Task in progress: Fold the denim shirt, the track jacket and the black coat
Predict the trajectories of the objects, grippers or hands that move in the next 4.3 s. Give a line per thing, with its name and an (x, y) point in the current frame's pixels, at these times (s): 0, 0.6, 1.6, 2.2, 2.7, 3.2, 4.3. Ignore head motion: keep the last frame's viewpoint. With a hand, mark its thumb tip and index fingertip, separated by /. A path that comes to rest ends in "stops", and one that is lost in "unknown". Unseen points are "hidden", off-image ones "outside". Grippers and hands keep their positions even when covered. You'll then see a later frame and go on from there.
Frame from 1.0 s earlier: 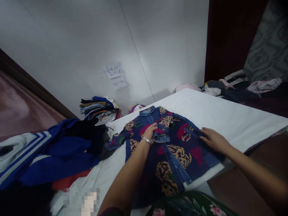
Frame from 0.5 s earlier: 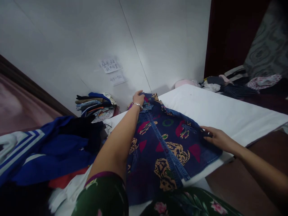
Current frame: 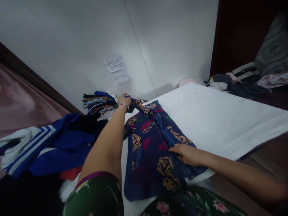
patterned denim shirt: (157, 147) (159, 146) (158, 145) (154, 144) (154, 143) (155, 140) (155, 138)
left hand: (130, 100)/(127, 94) (137, 118)/(135, 116) (173, 164)/(177, 163) (172, 155)/(174, 154) (166, 141)/(161, 135) (168, 135)/(164, 129) (169, 135)/(164, 129)
right hand: (180, 157)/(168, 153) (189, 140)/(184, 137) (200, 167)/(194, 169) (180, 153)/(174, 144) (167, 138)/(166, 130) (164, 120)/(163, 116) (154, 114)/(156, 110)

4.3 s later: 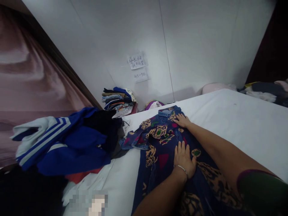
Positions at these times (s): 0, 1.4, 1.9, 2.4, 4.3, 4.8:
patterned denim shirt: (173, 153) hidden hidden (178, 161) hidden (177, 161)
right hand: (174, 121)/(176, 116) (200, 173)/(193, 159) (203, 177)/(192, 170) stops

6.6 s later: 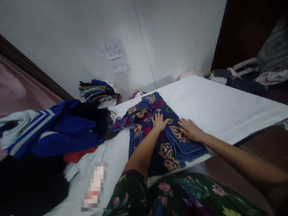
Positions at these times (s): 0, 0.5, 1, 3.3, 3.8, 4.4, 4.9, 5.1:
left hand: (168, 119)/(163, 114) (180, 140)/(173, 128) (152, 127)/(149, 122) (169, 117)/(171, 119) (156, 112)/(156, 114) (154, 115)/(154, 112) (152, 113)/(154, 115) (153, 113)/(154, 115)
right hand: (180, 131)/(175, 124) (174, 127)/(171, 120) (172, 128)/(170, 121) (163, 102)/(162, 101) (162, 99)/(161, 100) (157, 96)/(158, 98) stops

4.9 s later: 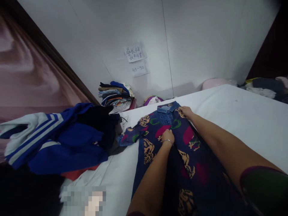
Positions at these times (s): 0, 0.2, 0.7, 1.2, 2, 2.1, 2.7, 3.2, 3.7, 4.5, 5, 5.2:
left hand: (170, 131)/(171, 133) (171, 131)/(172, 133) (188, 141)/(180, 132) (187, 140)/(180, 132) (192, 143)/(184, 134) (198, 150)/(189, 138) (204, 164)/(195, 149) (193, 136)/(190, 130) (187, 122)/(187, 119) (176, 114)/(174, 115) (178, 115)/(173, 114) (176, 113)/(172, 114)
right hand: (179, 108)/(178, 110) (178, 110)/(178, 112) (178, 110)/(180, 106) (171, 119)/(172, 113) (220, 192)/(210, 172) (225, 199)/(216, 178) (238, 209)/(228, 198) (197, 171)/(193, 151) (194, 173)/(191, 155) stops

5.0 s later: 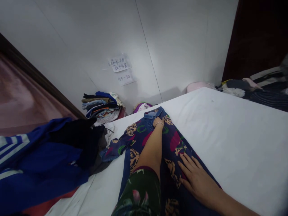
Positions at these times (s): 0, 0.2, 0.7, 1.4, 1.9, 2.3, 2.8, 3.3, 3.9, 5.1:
patterned denim shirt: (162, 159) (163, 159) (167, 163) (167, 163) (167, 163) (167, 163) (172, 163) (166, 175) (163, 177) (177, 166)
left hand: (164, 120)/(160, 120) (162, 119)/(159, 120) (164, 117)/(164, 116) (180, 131)/(175, 124) (166, 144)/(162, 135) (107, 159)/(105, 156) (112, 156)/(106, 154) (92, 147)/(89, 144) (108, 169)/(98, 153) outside/(145, 202)
right hand: (180, 180)/(176, 162) (181, 180)/(176, 162) (181, 179)/(176, 163) (182, 179)/(178, 163) (187, 181)/(182, 163) (202, 195)/(195, 171) (203, 194)/(197, 171) (176, 181)/(170, 168) (103, 193)/(106, 161) (146, 90)/(142, 92)

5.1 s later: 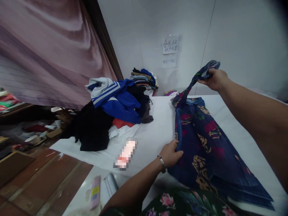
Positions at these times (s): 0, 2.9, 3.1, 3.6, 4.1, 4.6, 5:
patterned denim shirt: (202, 143) (202, 136) (201, 136) (201, 136) (201, 137) (206, 139) (206, 139)
right hand: (209, 72)/(204, 73) (199, 124)/(197, 118) (199, 124)/(197, 120) (184, 130)/(184, 123) (184, 130)/(184, 123) (191, 128)/(187, 125) (198, 157)/(192, 153)

